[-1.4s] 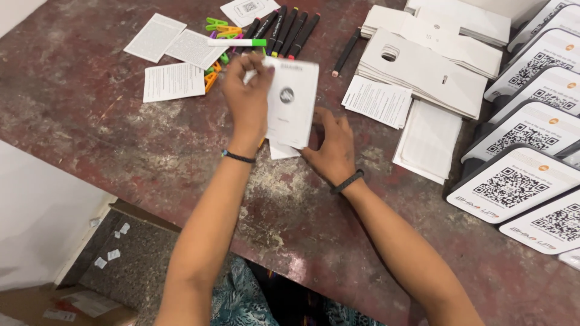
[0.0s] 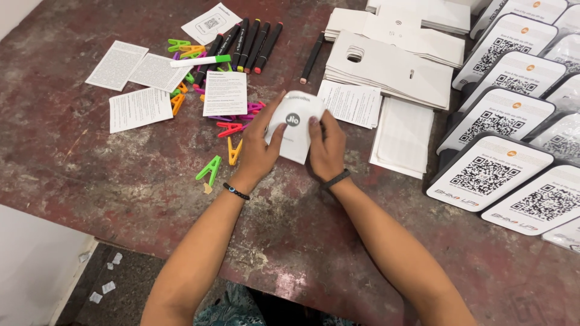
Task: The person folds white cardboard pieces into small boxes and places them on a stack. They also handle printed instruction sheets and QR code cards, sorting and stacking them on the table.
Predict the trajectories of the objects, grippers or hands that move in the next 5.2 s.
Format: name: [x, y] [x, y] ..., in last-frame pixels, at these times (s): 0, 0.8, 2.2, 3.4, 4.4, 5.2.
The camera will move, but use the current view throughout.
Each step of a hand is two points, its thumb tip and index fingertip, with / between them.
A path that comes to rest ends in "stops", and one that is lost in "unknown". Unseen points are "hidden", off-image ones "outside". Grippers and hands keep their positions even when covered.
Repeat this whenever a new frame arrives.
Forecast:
white Jio leaflet bundle: [295, 127] [357, 95] [345, 101] [359, 101] stops
printed instruction leaflet: [225, 93] [225, 93] [225, 93] [217, 83] [355, 105] [342, 105]
printed instruction leaflet: [159, 72] [159, 72] [159, 72] [159, 75] [323, 124] [331, 110]
left hand: [286, 124]/[281, 93] [328, 102]/[306, 74] [327, 113]/[320, 97] [178, 94]/[177, 94] [303, 102]/[312, 96] [321, 105]/[311, 85]
right hand: [311, 117]/[309, 108] [382, 99]/[389, 96] [348, 126]/[353, 108] [227, 118]/[215, 94] [384, 120]/[395, 114] [354, 119]/[364, 109]

